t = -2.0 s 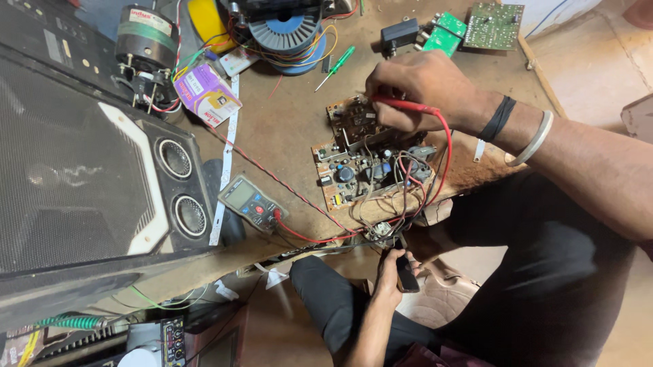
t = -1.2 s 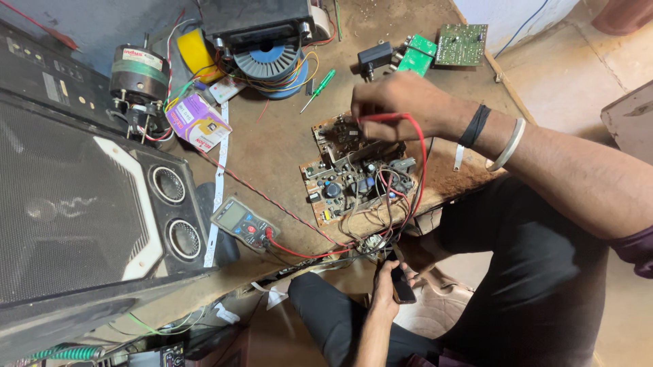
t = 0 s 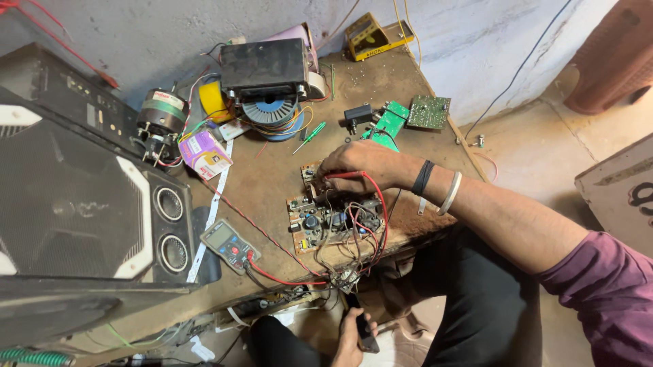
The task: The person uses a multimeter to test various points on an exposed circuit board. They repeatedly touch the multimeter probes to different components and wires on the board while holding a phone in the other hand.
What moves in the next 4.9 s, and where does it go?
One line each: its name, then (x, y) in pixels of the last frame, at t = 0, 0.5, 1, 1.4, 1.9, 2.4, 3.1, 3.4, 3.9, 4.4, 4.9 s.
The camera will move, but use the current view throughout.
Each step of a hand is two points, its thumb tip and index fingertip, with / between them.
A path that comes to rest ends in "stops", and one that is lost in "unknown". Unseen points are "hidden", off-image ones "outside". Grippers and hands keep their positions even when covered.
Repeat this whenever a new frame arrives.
red multimeter probe: (344, 175) (348, 158) (350, 158) (340, 154) (341, 151) (334, 143) (330, 162) (334, 151) (338, 145) (347, 162) (349, 179)
black smartphone: (361, 324) (367, 325) (375, 316) (371, 311) (372, 313) (363, 315) (370, 320) stops
left hand: (360, 307)/(364, 312) (367, 307)/(370, 312) (374, 303)/(377, 302) (379, 297)/(383, 298) (382, 297)/(386, 301) (364, 302)/(371, 308) (374, 313)/(379, 319) (377, 319)/(378, 321) (377, 317)/(384, 322) (379, 316)/(379, 317) (379, 317)/(378, 316)
right hand: (330, 188)/(322, 179) (328, 166)/(317, 139) (327, 161)/(319, 138) (324, 164)/(314, 148) (327, 157)/(319, 146) (319, 152)/(308, 135) (309, 171)/(307, 161) (307, 156)/(307, 150) (321, 152)/(316, 141) (331, 174)/(326, 155) (353, 194)/(329, 172)

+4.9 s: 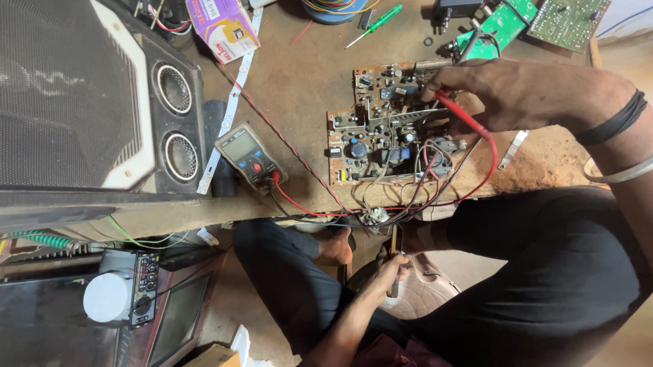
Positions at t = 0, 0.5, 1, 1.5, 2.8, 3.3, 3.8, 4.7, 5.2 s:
red multimeter probe: (458, 111) (454, 106) (479, 92) (456, 99) (444, 98) (456, 107) (443, 108) (462, 92) (456, 95)
black multimeter probe: (468, 49) (472, 43) (481, 38) (491, 33) hidden (497, 37) (474, 47) hidden hidden
black smartphone: (395, 261) (395, 262) (396, 260) (393, 260) (399, 233) (400, 260) stops
left hand: (404, 259)/(402, 256) (405, 259)/(402, 255) (405, 258)/(404, 258) (404, 258)/(404, 262) (433, 241)/(431, 240) (408, 258)/(406, 257) (407, 259)/(407, 261) (408, 262)/(405, 253) (409, 260)/(404, 253)
right hand: (457, 133)/(428, 93) (453, 120)/(439, 80) (457, 93)/(441, 79) (446, 111)/(447, 86) (450, 99)/(444, 66) (452, 114)/(446, 89) (433, 123)/(433, 94) (450, 97)/(445, 83) (453, 101)/(441, 81)

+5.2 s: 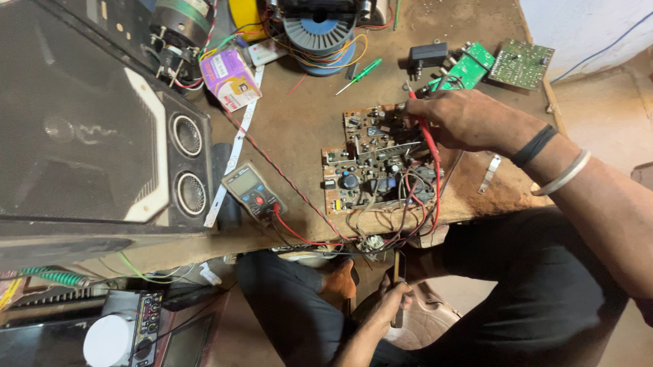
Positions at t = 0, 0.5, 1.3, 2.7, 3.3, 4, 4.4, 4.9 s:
red multimeter probe: (425, 131) (434, 127) (436, 119) (433, 119) (428, 122) stops
left hand: (406, 286)/(402, 280) (410, 282)/(410, 282) (384, 257)/(406, 281) (404, 287)/(405, 286) stops
right hand: (424, 135)/(412, 120) (429, 115)/(417, 102) (436, 113)/(427, 97) (432, 124)/(424, 111) (428, 127)/(419, 109) (433, 133)/(413, 108) stops

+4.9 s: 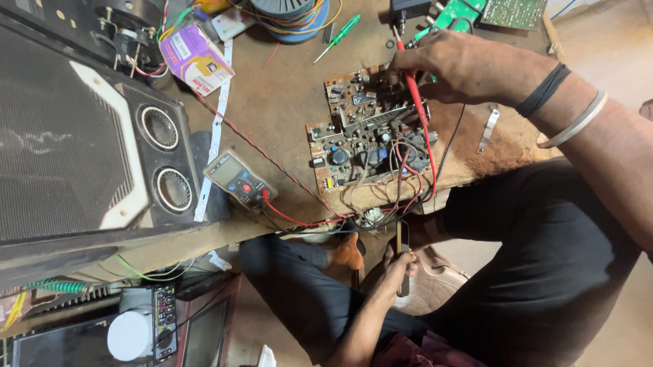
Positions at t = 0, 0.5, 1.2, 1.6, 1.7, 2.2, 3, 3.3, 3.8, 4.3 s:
red multimeter probe: (412, 86) (410, 90) (407, 91) (401, 98) (402, 97) (407, 95) (419, 91) (416, 88) (417, 81) (421, 86)
left hand: (411, 256)/(408, 251) (413, 256)/(409, 250) (412, 255)/(410, 250) (412, 257)/(410, 252) (412, 257)/(409, 252) (411, 257)/(408, 252) (414, 254)/(412, 252) (410, 249)/(413, 245) (398, 237)/(414, 251) (388, 230)/(413, 254)
right hand: (427, 95)/(395, 71) (417, 95)/(386, 72) (413, 93)/(387, 75) (407, 100)/(380, 87) (407, 101)/(379, 87) (411, 97)/(385, 81) (421, 95)/(398, 69) (415, 106)/(414, 66) (419, 110)/(412, 66) (426, 111)/(414, 75)

